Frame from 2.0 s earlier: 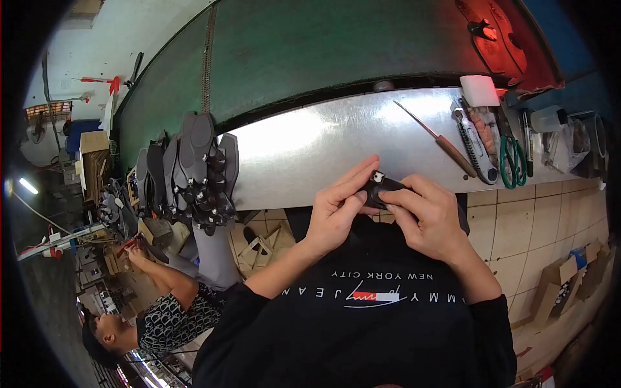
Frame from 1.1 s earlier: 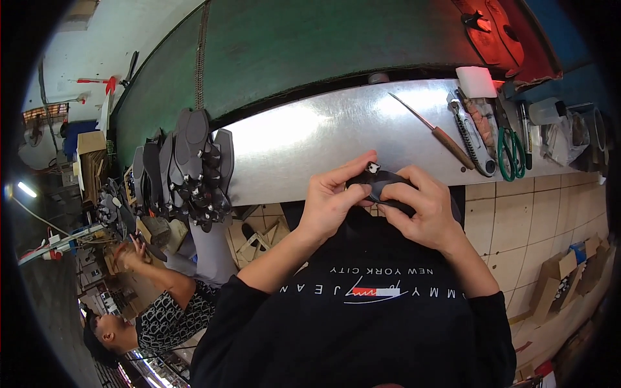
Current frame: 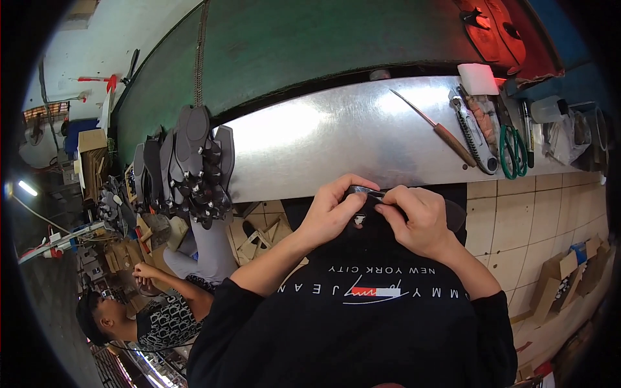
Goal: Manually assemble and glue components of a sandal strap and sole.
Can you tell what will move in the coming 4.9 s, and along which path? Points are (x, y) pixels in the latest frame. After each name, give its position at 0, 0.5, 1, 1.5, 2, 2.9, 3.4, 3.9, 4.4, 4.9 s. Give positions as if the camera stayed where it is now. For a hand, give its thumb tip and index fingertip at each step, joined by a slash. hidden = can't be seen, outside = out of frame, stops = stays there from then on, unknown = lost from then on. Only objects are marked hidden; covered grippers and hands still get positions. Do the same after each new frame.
wooden-handled awl: (440, 129) (440, 129) (440, 129) (401, 152) (366, 172) (364, 182) (338, 218) (355, 183) (347, 205) (363, 165)
black sole with heel attached: (406, 204) (400, 205) (371, 203) (338, 121) (371, 120) (371, 159) (382, 153) (317, 110) (322, 98) (352, 122)
left hand: (362, 196)/(374, 191) (366, 191)/(370, 192) (327, 193)/(331, 188) (306, 154)/(320, 150) (331, 153)/(343, 158) (268, 160)/(336, 159) (273, 147)/(326, 163) (295, 134)/(325, 167) (298, 126)/(332, 145) (358, 149)/(366, 156)
right hand: (384, 206)/(392, 203) (382, 203)/(386, 196) (381, 180)/(381, 179) (397, 172)/(386, 149) (372, 179)/(364, 156) (369, 184)/(363, 176) (348, 216)/(345, 213) (362, 187)/(366, 189) (352, 212)/(354, 212) (353, 186)/(347, 157)

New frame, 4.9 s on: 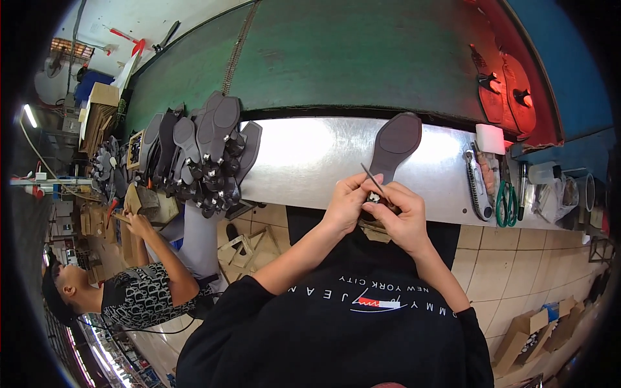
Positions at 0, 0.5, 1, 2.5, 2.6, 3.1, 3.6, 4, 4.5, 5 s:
wooden-handled awl: (383, 192) (403, 166) (433, 158) (449, 168) stops
black sole with heel attached: (390, 153) (282, 130) hidden (214, 131) stops
black sandal sole: (490, 92) (490, 92) (490, 92) (486, 95) (481, 95) (485, 95) (424, 72) (444, 219) (526, 238) (445, 213)
black sandal heel: (489, 82) (489, 82) (489, 82) (487, 80) (482, 80) (487, 94) (424, 54) (432, 205) (410, 193) (407, 195)
left hand: (377, 179)/(381, 186) (280, 153)/(277, 140) (203, 120)/(208, 112) (481, 84)/(472, 59) (478, 82)/(471, 62) (484, 97)/(478, 86) (395, 49)/(394, 45) (394, 208)/(393, 189) (380, 176)/(391, 169) (387, 193)/(397, 175)
right hand: (368, 209)/(369, 183) (412, 182)/(403, 163) (417, 154)/(415, 140) (409, 194)/(409, 185) (409, 194)/(409, 184) (408, 192)/(409, 181) (416, 176)/(409, 171) (437, 165)/(433, 160) (513, 185)/(498, 173) (435, 233)/(452, 193)

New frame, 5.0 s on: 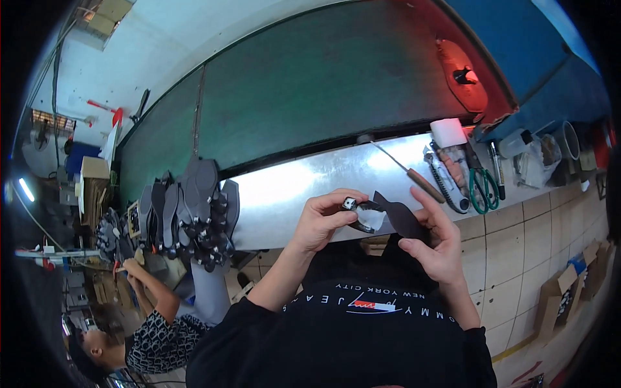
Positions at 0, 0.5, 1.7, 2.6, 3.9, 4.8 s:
black sandal sole: (406, 221) (389, 236) (400, 242) (412, 242) (396, 236) (394, 237)
black sandal heel: (365, 214) (353, 222) (359, 225) (365, 228) (360, 221) (351, 233)
left hand: (353, 215)/(359, 196) (348, 231)/(349, 210) (348, 237)/(358, 217) (347, 238)/(365, 222) (350, 229)/(365, 208) (344, 214)/(354, 210)
right hand: (404, 241)/(413, 199) (390, 249)/(389, 222) (385, 252)/(382, 222) (381, 249)/(380, 225) (368, 249)/(371, 239) (370, 238)/(379, 233)

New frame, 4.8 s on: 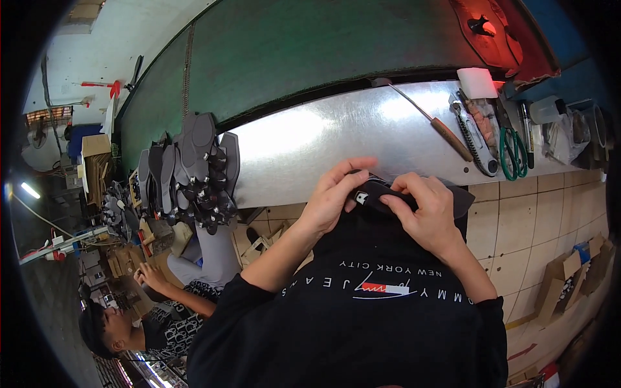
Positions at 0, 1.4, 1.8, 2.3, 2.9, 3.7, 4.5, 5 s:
wooden-handled awl: (437, 123) (437, 123) (435, 120) (433, 117) (371, 182) (367, 189) (379, 174) (357, 168)
black sandal sole: (417, 198) (371, 214) (365, 162) (326, 118) (367, 93) (360, 121) (383, 131) (383, 138)
black sandal heel: (368, 191) (348, 205) (317, 175) (314, 162) (339, 157) (337, 155) (345, 159) (335, 159)
left hand: (359, 168)/(370, 163) (350, 200)/(355, 196) (323, 169)/(328, 162) (305, 148)/(313, 140) (327, 132)/(342, 136) (309, 130)/(338, 131) (317, 133)/(348, 140) (287, 134)/(348, 139)
right hand: (389, 198)/(400, 191) (368, 192)/(372, 189) (438, 119)/(437, 104) (441, 119)/(446, 104) (380, 183)/(373, 141) (366, 173)/(363, 142) (384, 152)/(365, 146) (369, 164)/(366, 168)

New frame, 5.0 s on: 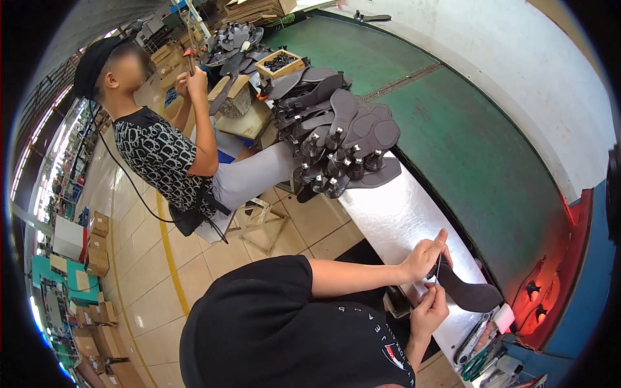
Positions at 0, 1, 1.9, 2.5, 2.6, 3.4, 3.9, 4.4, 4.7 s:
wooden-handled awl: (435, 287) (433, 288) (429, 293) (453, 292) (452, 294) (486, 303) (480, 308) (488, 308) (482, 312)
black sandal sole: (465, 293) (470, 236) (448, 286) (459, 284) (459, 285) (457, 275) (380, 119) (369, 136) (369, 136)
black sandal heel: (434, 270) (423, 269) (420, 278) (431, 286) (431, 287) (429, 279) (347, 132) (350, 147) (352, 155)
left hand: (443, 231)/(446, 268) (448, 233)/(449, 253) (444, 255)/(439, 274) (445, 273)/(442, 286) (443, 274)/(442, 285) (443, 267)/(449, 271) (354, 116)/(358, 115) (395, 152)/(397, 144) (451, 260)/(452, 260)
right hand: (434, 290)/(428, 289) (430, 292)/(428, 294) (425, 296)/(422, 298) (428, 291)/(456, 276) (430, 290)/(453, 276) (478, 311)/(490, 297) (477, 310)/(494, 298) (490, 302)/(502, 293) (523, 274)/(531, 271)

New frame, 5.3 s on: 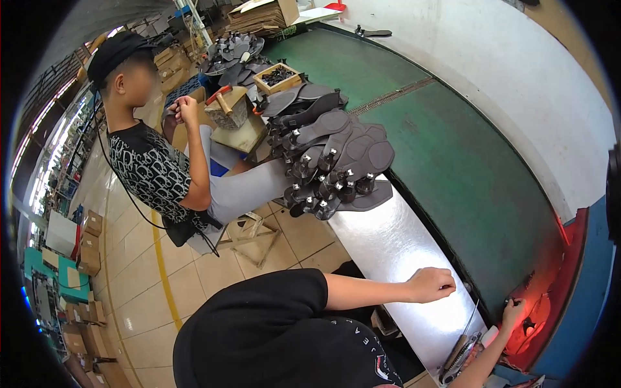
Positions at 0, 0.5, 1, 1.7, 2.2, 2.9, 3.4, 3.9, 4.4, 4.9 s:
black sandal sole: (516, 312) (475, 308) (461, 330) (489, 365) (447, 351) (438, 348) (432, 353) (428, 357) (427, 358) (424, 353)
black sandal heel: (517, 304) (486, 310) (472, 336) (454, 343) (439, 327) (437, 325) (437, 329) (433, 333) stops
left hand: (451, 289)/(449, 289) (463, 295)/(477, 270) (443, 331)/(454, 323) (423, 333)/(424, 328) (412, 312)/(426, 306) (409, 319)/(424, 312) (401, 321)/(422, 316) (402, 322)/(421, 325) (404, 324)/(423, 328) (404, 320)/(423, 321)
right hand: (513, 301)/(518, 302) (485, 303)/(493, 303) (444, 333)/(459, 327) (487, 356)/(480, 340) (417, 353)/(445, 340) (412, 352)/(435, 339) (413, 352)/(435, 339) (412, 351)/(433, 340) (411, 349)/(430, 337) (409, 345)/(415, 337)

